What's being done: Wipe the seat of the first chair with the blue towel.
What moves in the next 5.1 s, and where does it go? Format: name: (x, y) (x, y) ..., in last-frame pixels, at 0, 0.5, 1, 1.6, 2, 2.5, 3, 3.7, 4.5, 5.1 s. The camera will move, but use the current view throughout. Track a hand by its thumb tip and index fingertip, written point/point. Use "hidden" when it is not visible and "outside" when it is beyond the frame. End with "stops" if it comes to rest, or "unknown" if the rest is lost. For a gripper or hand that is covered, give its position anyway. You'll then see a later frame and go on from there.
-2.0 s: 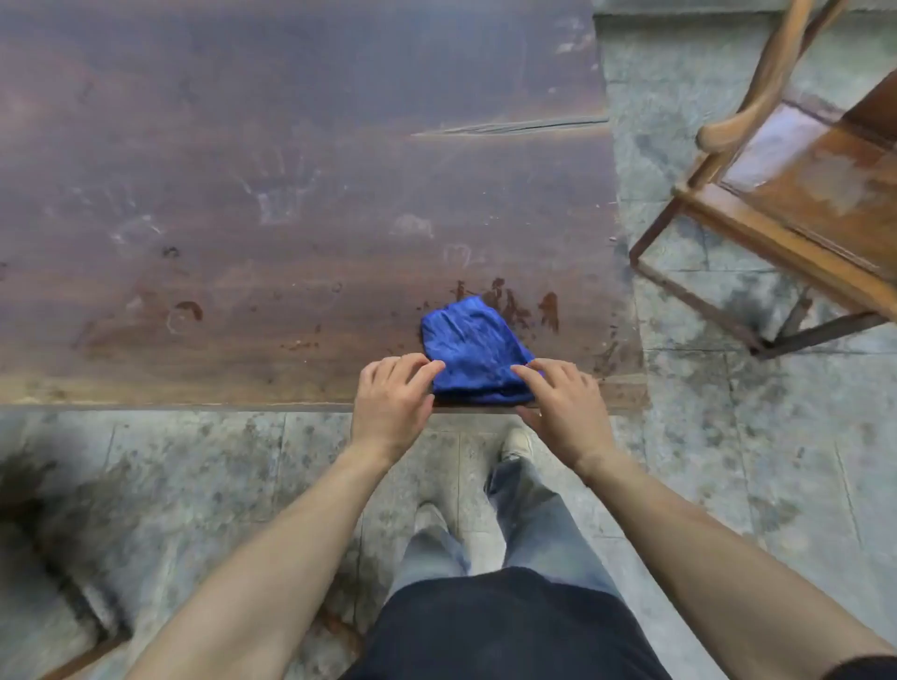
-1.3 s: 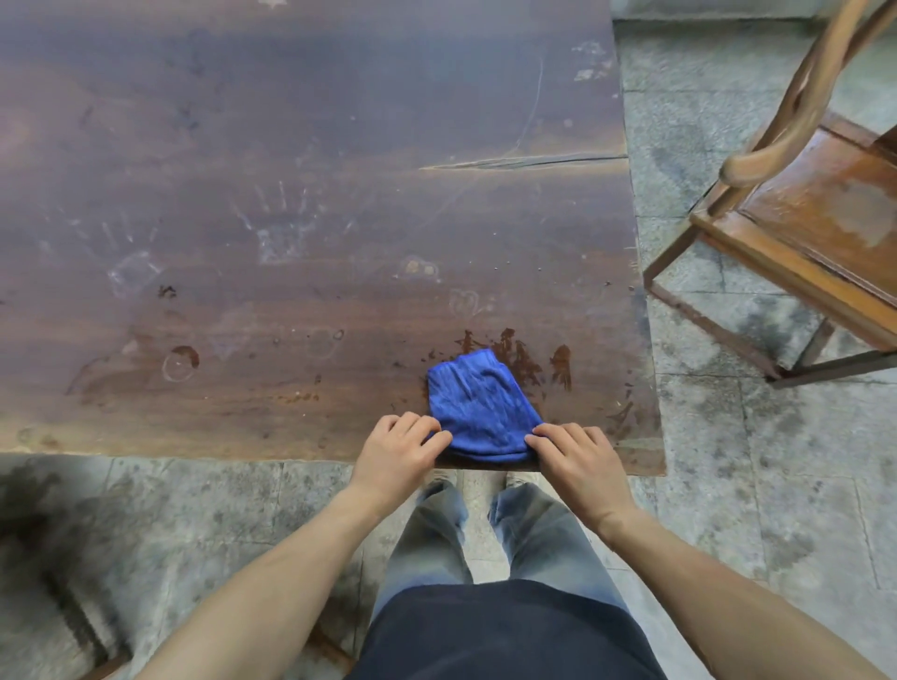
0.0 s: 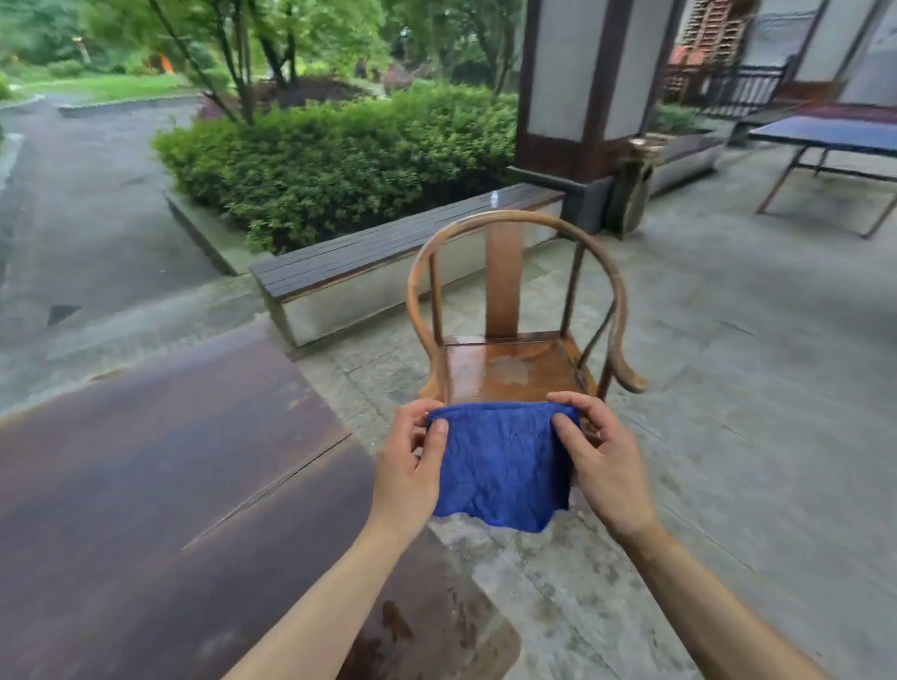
blue towel: (502, 463) (674, 387) (635, 337) (534, 282) (534, 285) (511, 356) (492, 404) (483, 397) (482, 362) (502, 397)
left hand: (439, 419)/(446, 411) (614, 351)/(626, 340) (586, 313)/(599, 301) (497, 274)/(499, 267) (500, 278)/(502, 273) (483, 353)/(486, 346) (467, 393)/(467, 392) (495, 400)/(481, 387) (491, 367)/(482, 357) (515, 400)/(502, 390)
right hand: (555, 418)/(547, 404) (716, 347)/(714, 333) (663, 305)/(658, 293) (558, 262)/(553, 254) (552, 268)/(547, 261) (524, 348)/(521, 340) (504, 394)/(500, 391) (541, 370)/(543, 364) stops

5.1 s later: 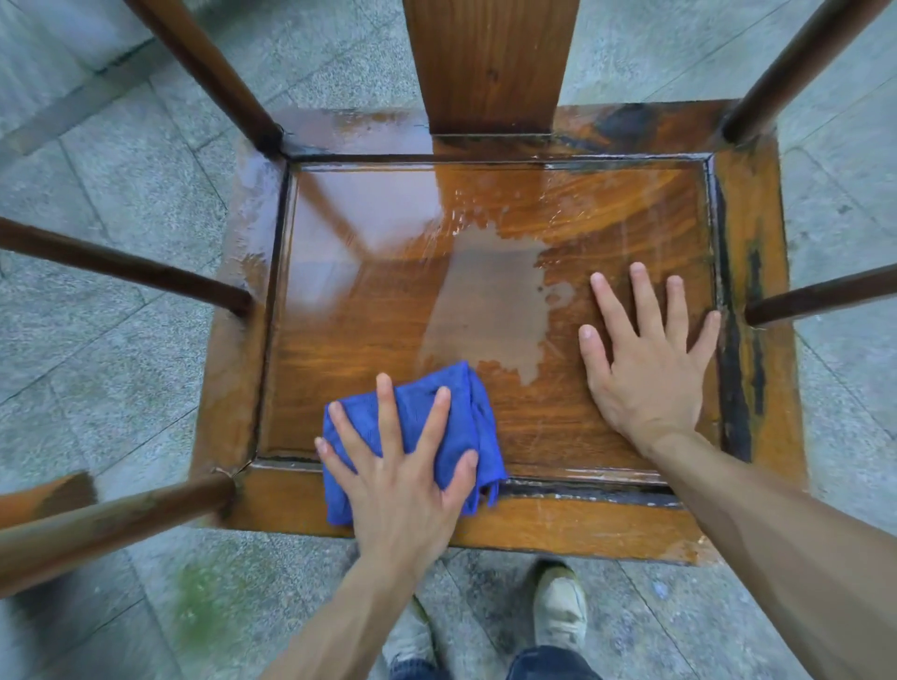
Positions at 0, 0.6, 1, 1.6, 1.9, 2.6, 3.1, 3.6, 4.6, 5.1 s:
blue towel: (413, 443) (526, 212) (403, 406) (538, 364) (631, 155) (345, 265) (584, 461) (592, 196) (501, 476) (496, 502)
left hand: (466, 438)/(436, 379) (573, 235)/(564, 179) (437, 435)/(438, 373) (610, 372)/(598, 304) (684, 165)/(674, 111) (384, 279)/(360, 237) (639, 518)/(649, 450) (637, 225)/(621, 171) (472, 477)/(458, 412) (428, 510)/(422, 505)
right hand: (593, 324)/(609, 275) (600, 323)/(636, 264) (606, 322)/(628, 270) (635, 312)/(674, 262) (615, 316)/(659, 260) (607, 322)/(624, 277) unknown

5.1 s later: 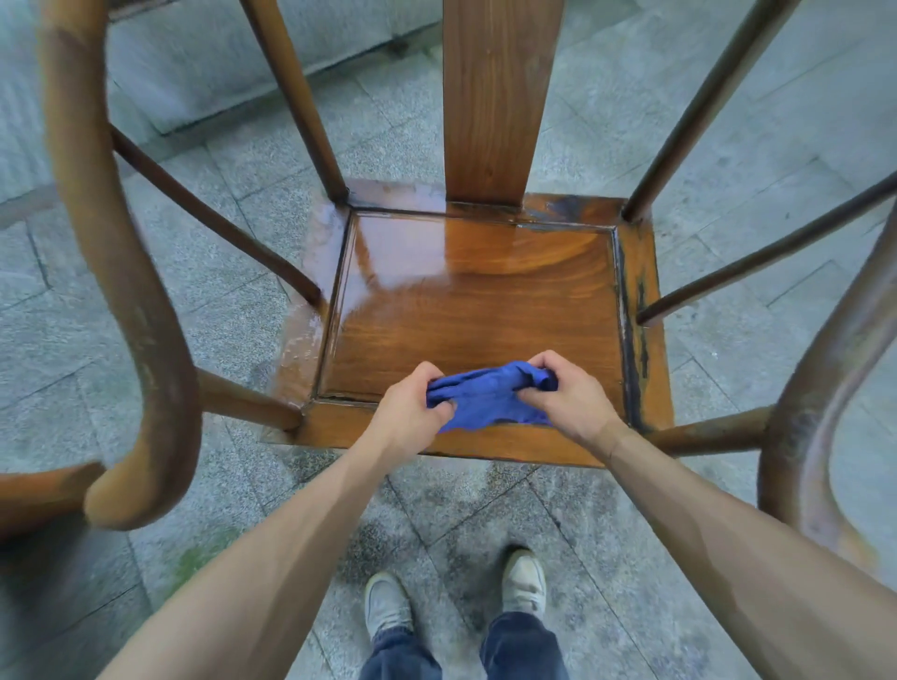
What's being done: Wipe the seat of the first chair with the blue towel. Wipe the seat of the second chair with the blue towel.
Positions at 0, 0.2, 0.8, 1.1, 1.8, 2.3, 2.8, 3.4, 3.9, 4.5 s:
blue towel: (486, 395) (493, 342) hidden hidden hidden hidden hidden hidden hidden hidden
left hand: (446, 402)/(444, 396) (430, 345)/(433, 332) unknown
right hand: (525, 395)/(526, 384) (550, 341)/(556, 326) unknown

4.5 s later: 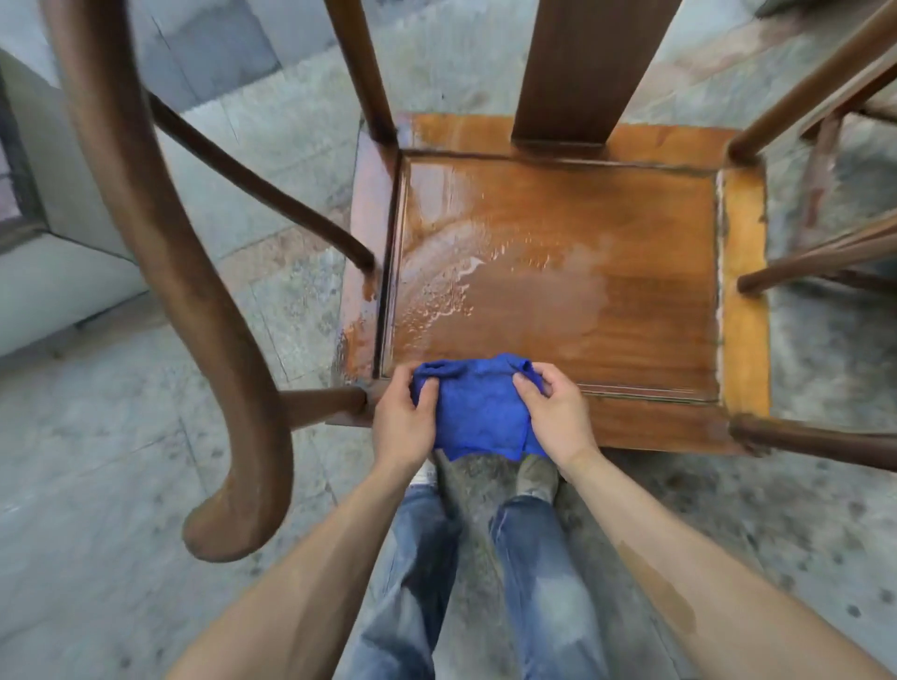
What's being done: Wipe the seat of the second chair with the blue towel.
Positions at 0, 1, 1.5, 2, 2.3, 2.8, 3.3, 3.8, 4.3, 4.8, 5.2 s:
blue towel: (481, 408) (472, 252) (461, 143) (451, 394) (484, 392) (656, 180) (545, 277) (485, 416) (670, 181) (583, 209) (423, 335)
left hand: (432, 376)/(434, 372) (498, 262)/(485, 219) (479, 140)/(483, 113) (474, 418)/(474, 369) (519, 413)/(512, 364) (688, 195)/(690, 159) (564, 305)/(586, 264) (524, 448)/(531, 401) (713, 196)/(709, 159) (598, 220)/(592, 189) (456, 354)/(435, 325)
right hand: (511, 374)/(510, 370) (639, 260)/(657, 234) (640, 257)/(658, 232) (640, 259)/(657, 234) (641, 260)/(654, 233) (643, 254)/(680, 220) (656, 251)/(682, 221) (690, 240)/(721, 214) (716, 241)/(745, 221) (692, 243)/(722, 218) (656, 257)/(678, 224)

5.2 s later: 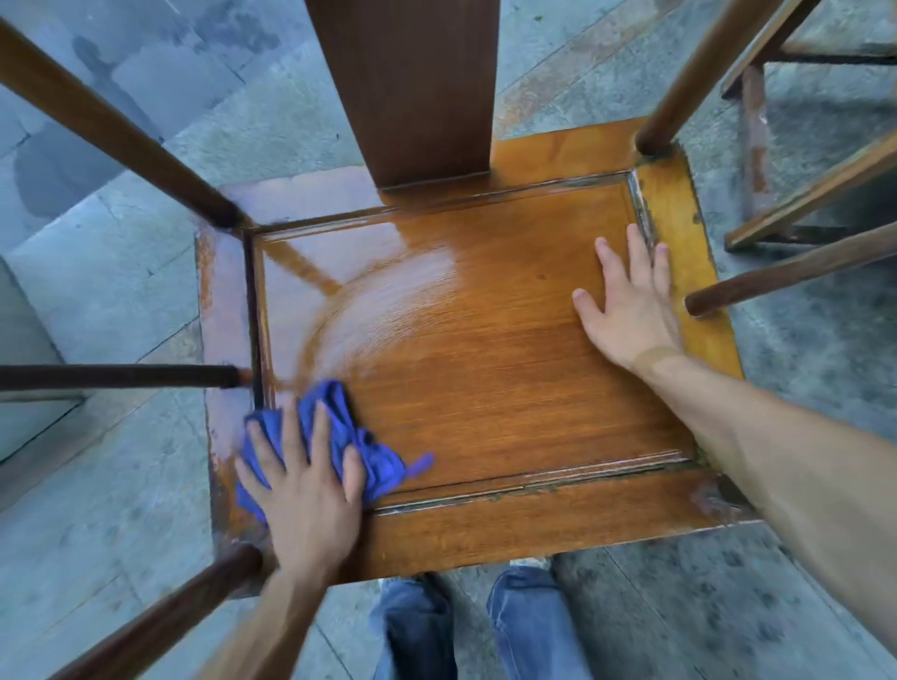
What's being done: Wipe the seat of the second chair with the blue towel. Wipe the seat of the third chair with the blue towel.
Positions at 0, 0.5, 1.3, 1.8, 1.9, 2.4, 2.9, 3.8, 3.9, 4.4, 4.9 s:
blue towel: (317, 451) (460, 308) (427, 464) (425, 494) (420, 497) hidden hidden hidden hidden hidden hidden
left hand: (362, 467)/(334, 431) (514, 316)/(486, 265) (472, 488)/(459, 423) (365, 471)/(360, 444) (359, 479)/(351, 473) unknown
right hand: (580, 290)/(596, 242) (580, 215)/(580, 213) (483, 430)/(485, 381) (445, 486)/(458, 438) (446, 491)/(457, 464) unknown

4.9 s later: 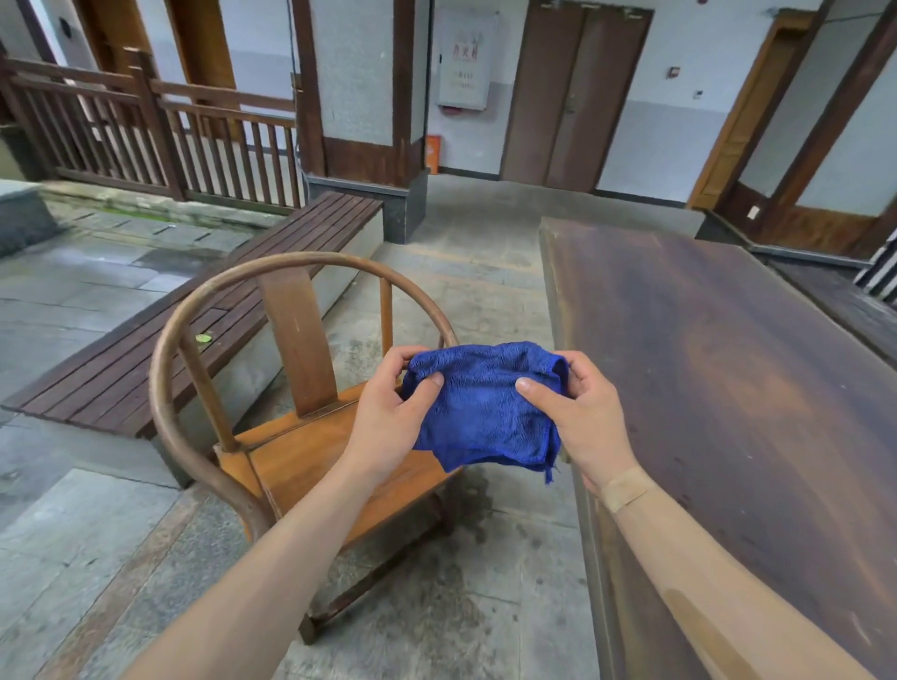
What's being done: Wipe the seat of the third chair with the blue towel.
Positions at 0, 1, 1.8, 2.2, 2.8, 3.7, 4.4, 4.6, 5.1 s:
blue towel: (485, 405) (326, 308) (343, 507) (340, 515) (277, 444) (328, 525) (367, 392) (355, 424) (335, 523)
left hand: (437, 372)/(438, 361) (289, 303)/(289, 296) (313, 513)/(311, 509) (363, 509)/(346, 498) (292, 439)/(282, 428) (350, 518)/(341, 506) (378, 394)/(378, 383) (366, 429)/(368, 416) (368, 522)/(361, 511)
right hand: (520, 384)/(532, 367) (336, 293)/(338, 285) (350, 490)/(349, 483) (351, 431)/(350, 422) (356, 425)/(353, 414) (377, 423)/(372, 414) (378, 422)/(381, 401) (379, 418)/(383, 400) (385, 415)/(380, 409)

